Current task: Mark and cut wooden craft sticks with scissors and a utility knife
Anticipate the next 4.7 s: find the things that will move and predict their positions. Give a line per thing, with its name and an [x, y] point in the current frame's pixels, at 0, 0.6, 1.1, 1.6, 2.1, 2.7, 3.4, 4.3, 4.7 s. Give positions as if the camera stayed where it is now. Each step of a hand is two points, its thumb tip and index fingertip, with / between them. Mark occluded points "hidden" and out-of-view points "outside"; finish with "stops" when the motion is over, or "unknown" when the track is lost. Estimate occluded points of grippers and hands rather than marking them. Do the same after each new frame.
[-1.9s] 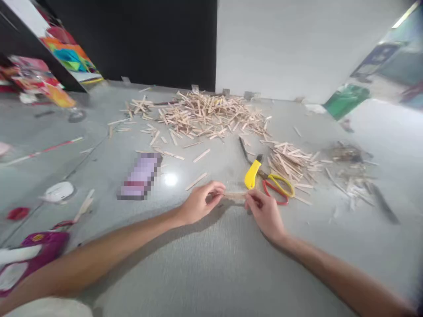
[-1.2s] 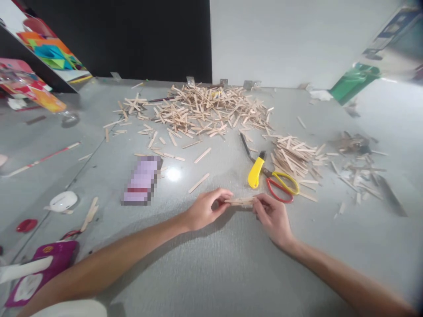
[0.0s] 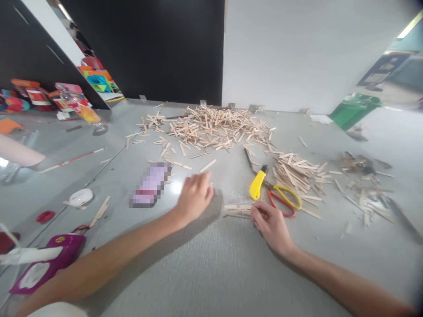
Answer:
purple smartphone: [151, 184] [139, 183] [131, 190] stops
black pen: [249, 159] [249, 159] [249, 159] [249, 159] [249, 159] [246, 154] [276, 181] [261, 205] [261, 206]
pair of wooden craft sticks: [238, 210] [237, 214] [238, 213] [238, 211] [231, 199] [225, 188] stops
single wooden craft stick: [203, 191] [203, 191] [203, 191] [204, 190] [239, 195] [241, 224] [237, 212] [231, 210] [232, 211]
left hand: [209, 186]/[210, 177] [156, 169]/[152, 163] [156, 170]/[153, 163] [206, 195]/[205, 186] [226, 199]/[230, 201] [228, 223]/[233, 221] [239, 236]/[235, 219] [242, 241]/[235, 221] [242, 241]/[235, 221]
right hand: [250, 206]/[254, 220] [249, 209]/[252, 221] [250, 209]/[252, 220] [247, 206]/[251, 219] [229, 192]/[230, 187] [245, 158]/[247, 152] [260, 172]/[254, 183] [232, 206]/[245, 212] [233, 205]/[250, 216]

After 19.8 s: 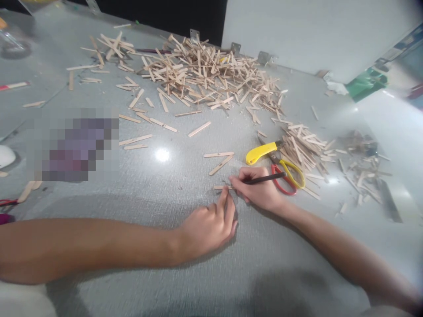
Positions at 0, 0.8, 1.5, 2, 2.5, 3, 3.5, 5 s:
black pen: [259, 179] [258, 182] [275, 175] [275, 176] [273, 178] [282, 184] [270, 193] [268, 190]
single wooden craft stick: [225, 188] [225, 187] [229, 183] [226, 185] [229, 200] [234, 206] [234, 200] [234, 199]
left hand: [233, 218]/[229, 195] [233, 218]/[230, 195] [219, 202]/[228, 190] [209, 190]/[234, 178] [220, 207]/[214, 216] [237, 220]/[234, 196] [237, 211]/[233, 187] [236, 211]/[234, 187]
right hand: [227, 177]/[245, 192] [228, 180]/[248, 191] [239, 164]/[250, 181] [239, 164]/[249, 180] [237, 168]/[248, 178] [248, 167]/[253, 181] [235, 189]/[248, 202] [234, 190]/[251, 204]

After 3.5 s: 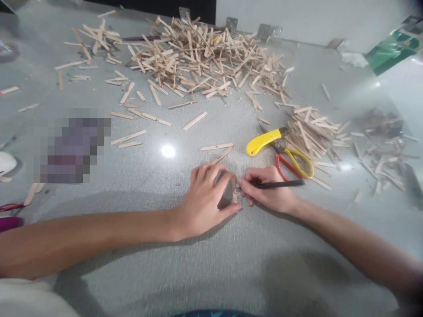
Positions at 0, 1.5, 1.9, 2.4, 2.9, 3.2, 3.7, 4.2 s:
black pen: [274, 185] [271, 183] [271, 182] [271, 181] [275, 178] [279, 175] [282, 172] [272, 184]
single wooden craft stick: [235, 194] [235, 193] [235, 192] [235, 192] [231, 189] [228, 182] [221, 181] [219, 176]
left hand: [239, 204]/[234, 181] [238, 205]/[235, 181] [238, 205]/[234, 181] [238, 205]/[233, 180] [229, 200]/[235, 180] [214, 189]/[213, 196] [211, 177]/[210, 182] [208, 148]/[207, 148]
right hand: [235, 183]/[249, 195] [234, 184]/[253, 197] [234, 184]/[254, 196] [237, 185]/[254, 196] [236, 181]/[252, 190] [238, 173]/[250, 186] [245, 162]/[252, 177] [238, 173]/[239, 175]

